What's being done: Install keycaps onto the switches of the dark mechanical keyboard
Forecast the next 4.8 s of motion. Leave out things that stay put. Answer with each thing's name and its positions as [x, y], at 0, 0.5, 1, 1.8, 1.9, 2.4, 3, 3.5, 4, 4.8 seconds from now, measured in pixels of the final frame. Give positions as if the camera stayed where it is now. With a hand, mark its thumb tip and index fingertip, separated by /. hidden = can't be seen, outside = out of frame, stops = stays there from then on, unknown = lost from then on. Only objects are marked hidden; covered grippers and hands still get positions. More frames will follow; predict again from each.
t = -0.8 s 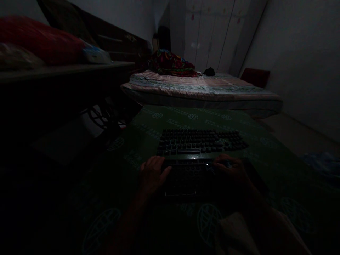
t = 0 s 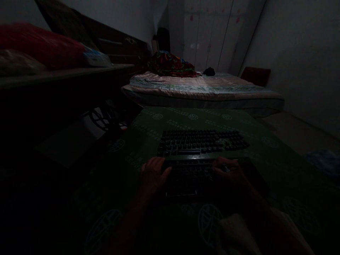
small blue cleaning brush: [219, 170] [222, 170] [218, 171] [217, 175] [218, 175] [219, 176] [216, 178] stops
right hand: [215, 168]/[217, 171] [217, 167]/[219, 170] [213, 168]/[216, 173] [213, 172]/[216, 177] [214, 172]/[216, 177] [213, 174]/[215, 179] [212, 177]/[214, 181] [212, 177]/[214, 180] [211, 179]/[214, 183] [212, 178]/[216, 182]

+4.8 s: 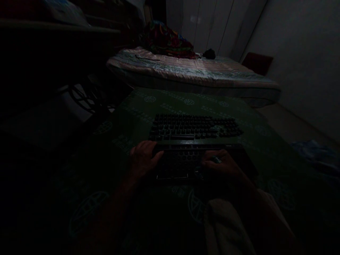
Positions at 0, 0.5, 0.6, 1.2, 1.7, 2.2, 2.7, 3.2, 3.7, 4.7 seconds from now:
small blue cleaning brush: [208, 165] [208, 163] [208, 165] [217, 162] [215, 161] [216, 161] [215, 158] [214, 158] [217, 153] [217, 148]
right hand: [203, 163]/[206, 167] [203, 163]/[204, 167] [203, 164]/[205, 168] [213, 160]/[215, 164] [213, 159]/[213, 162] [211, 159]/[212, 162] [211, 155]/[212, 158] [212, 153]/[212, 156] [213, 150]/[214, 154] [216, 143]/[217, 147]

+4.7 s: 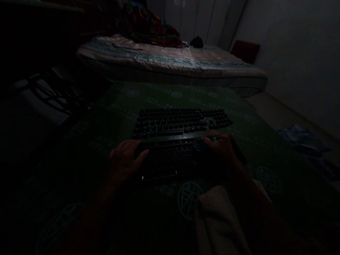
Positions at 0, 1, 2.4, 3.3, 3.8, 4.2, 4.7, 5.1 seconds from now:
small blue cleaning brush: [205, 142] [204, 136] [204, 135] [212, 140] [227, 135] [226, 141] [218, 144] [218, 144]
right hand: [204, 138]/[206, 142] [200, 133]/[202, 136] [204, 130]/[205, 134] [207, 136]/[207, 141] [224, 132]/[224, 135] [222, 137]/[224, 140] [214, 140]/[215, 143] [213, 140]/[214, 142]

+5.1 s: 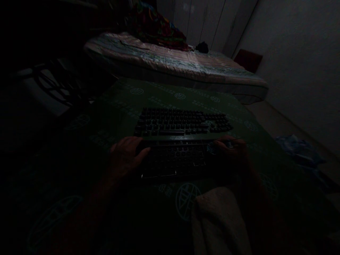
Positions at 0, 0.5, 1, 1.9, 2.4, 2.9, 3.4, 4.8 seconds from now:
small blue cleaning brush: [219, 147] [215, 146] [218, 146] [218, 147] [211, 151] [212, 151] [212, 158] [203, 160]
right hand: [214, 143]/[215, 145] [214, 141]/[215, 144] [213, 141]/[215, 144] [213, 142]/[216, 146] [206, 146]/[208, 150] [208, 147]/[210, 151] [207, 154]/[210, 157] [201, 156]/[202, 158]

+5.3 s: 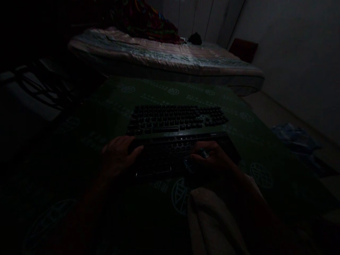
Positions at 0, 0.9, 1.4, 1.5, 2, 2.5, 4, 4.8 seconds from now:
small blue cleaning brush: [195, 159] [208, 155] [197, 156] [195, 158] [198, 157] [197, 155] [203, 152] [204, 153]
right hand: [191, 157]/[193, 160] [199, 152]/[201, 155] [190, 157]/[192, 158] [191, 157]/[193, 158] [193, 156]/[194, 157] [192, 154]/[193, 155] [198, 147]/[200, 149] [200, 147]/[202, 150]

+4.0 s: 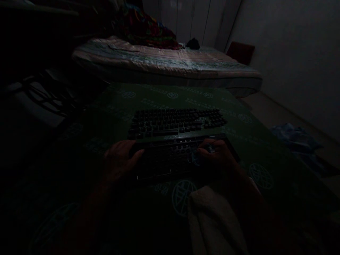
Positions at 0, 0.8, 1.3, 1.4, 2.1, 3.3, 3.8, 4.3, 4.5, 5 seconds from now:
right hand: [197, 149]/[199, 152] [198, 149]/[201, 152] [200, 151]/[202, 155] [199, 152]/[203, 155] [199, 156]/[203, 158] [200, 149]/[202, 152] [199, 154]/[202, 157] [197, 156]/[200, 159] [197, 153]/[201, 155] [196, 153]/[197, 155]

